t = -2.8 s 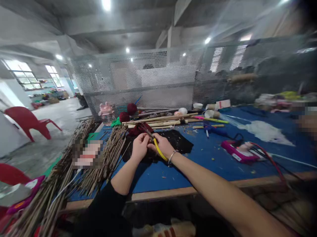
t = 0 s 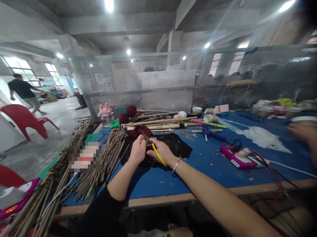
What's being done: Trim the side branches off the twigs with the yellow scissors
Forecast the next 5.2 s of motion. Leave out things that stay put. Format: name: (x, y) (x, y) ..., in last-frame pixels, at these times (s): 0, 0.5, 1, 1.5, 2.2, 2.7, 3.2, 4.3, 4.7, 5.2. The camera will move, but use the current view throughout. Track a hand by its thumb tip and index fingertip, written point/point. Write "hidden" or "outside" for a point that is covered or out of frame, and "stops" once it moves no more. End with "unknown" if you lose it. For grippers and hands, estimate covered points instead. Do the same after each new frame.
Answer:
yellow-handled scissors: (153, 146) (153, 145) (154, 146) (153, 146) (167, 139) (165, 140) (157, 144) (155, 146) (155, 148) (154, 145)
straight brown twig: hidden hidden hidden hidden hidden (135, 147) (152, 153) (151, 153) (153, 153) (154, 152)
left hand: (145, 138)/(149, 141) (146, 140)/(148, 144) (145, 139)/(150, 138) (144, 139)/(148, 141) (125, 153)/(125, 151) (137, 136)/(138, 137) (152, 139)/(153, 143) (150, 140)/(151, 143) (150, 141)/(151, 146) (151, 140)/(153, 144)
right hand: (146, 151)/(148, 142) (146, 151)/(148, 139) (146, 153)/(149, 142) (147, 150)/(149, 144) (159, 135)/(161, 136) (157, 138)/(159, 136) (149, 149)/(150, 139) (149, 149)/(151, 146) (148, 154)/(151, 141) (146, 153)/(150, 138)

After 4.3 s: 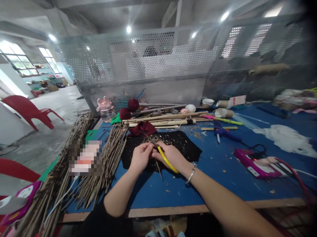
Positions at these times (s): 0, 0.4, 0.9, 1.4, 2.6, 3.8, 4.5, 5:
right hand: (153, 154)/(155, 149) (152, 159)/(155, 144) (150, 159)/(154, 141) (148, 157)/(153, 147) (152, 154)/(155, 144) (152, 154)/(156, 148) (150, 159)/(154, 142) (150, 160)/(153, 141)

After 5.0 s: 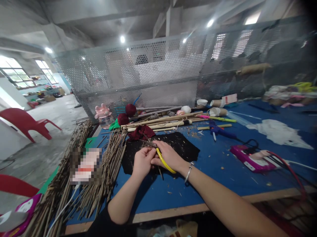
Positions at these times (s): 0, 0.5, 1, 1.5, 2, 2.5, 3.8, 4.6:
yellow-handled scissors: (158, 152) (158, 153) (157, 151) (160, 150) (160, 151) (160, 151) (158, 151) (168, 140)
straight brown twig: (158, 163) (156, 162) (154, 161) (153, 159) (155, 160) (155, 161) (153, 160) (149, 144)
left hand: (156, 149)/(156, 153) (155, 149)/(156, 154) (153, 148)/(155, 151) (155, 150)/(155, 151) (156, 150)/(159, 155) (156, 151)/(159, 156) (154, 149)/(157, 153) (149, 139)/(150, 137)
right hand: (150, 163)/(152, 143) (150, 159)/(154, 151) (152, 159)/(154, 148) (153, 154)/(155, 148) (152, 159)/(154, 142) (153, 159)/(155, 148) (152, 157)/(153, 150) (160, 141)/(164, 131)

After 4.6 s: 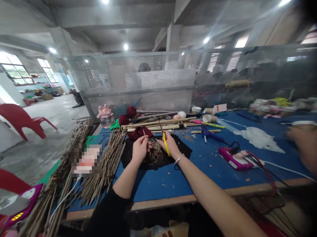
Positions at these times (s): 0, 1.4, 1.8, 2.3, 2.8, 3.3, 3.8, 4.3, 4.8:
yellow-handled scissors: (164, 140) (157, 147) (155, 149) stops
straight brown twig: (147, 142) (152, 149) (150, 150) stops
left hand: (148, 138)/(148, 136) (153, 146)/(154, 142) (150, 147)/(151, 144) stops
right hand: (158, 140)/(161, 132) (149, 152)/(153, 147) (149, 156)/(151, 144) (148, 157)/(151, 141) (147, 154)/(150, 146) (148, 155)/(150, 145) (149, 153)/(152, 142) (149, 154)/(151, 145) (150, 153)/(152, 145)

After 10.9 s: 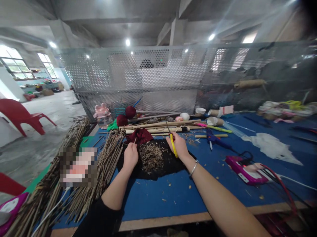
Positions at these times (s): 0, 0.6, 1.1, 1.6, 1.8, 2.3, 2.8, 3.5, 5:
yellow-handled scissors: (172, 139) (173, 141) (170, 141) (164, 142) (160, 149) (156, 153) stops
straight brown twig: (135, 142) (128, 155) (120, 170) stops
small thin twig piece: hidden hidden (145, 136) (140, 138) (146, 140) (151, 149) (150, 151) stops
left hand: (136, 144)/(139, 146) (154, 159)/(149, 155) (148, 142)/(147, 144) (144, 143)/(145, 142) (149, 146)/(150, 144) (153, 151)/(154, 149) (151, 152)/(154, 151) (149, 151)/(152, 152) (148, 151)/(151, 155)
right hand: (167, 137)/(168, 134) (167, 137)/(168, 135) (165, 140)/(168, 135) (159, 145)/(161, 137) (153, 155)/(155, 140) (148, 163)/(151, 144) (147, 166)/(150, 145) (147, 164)/(150, 148) (149, 162)/(151, 152)

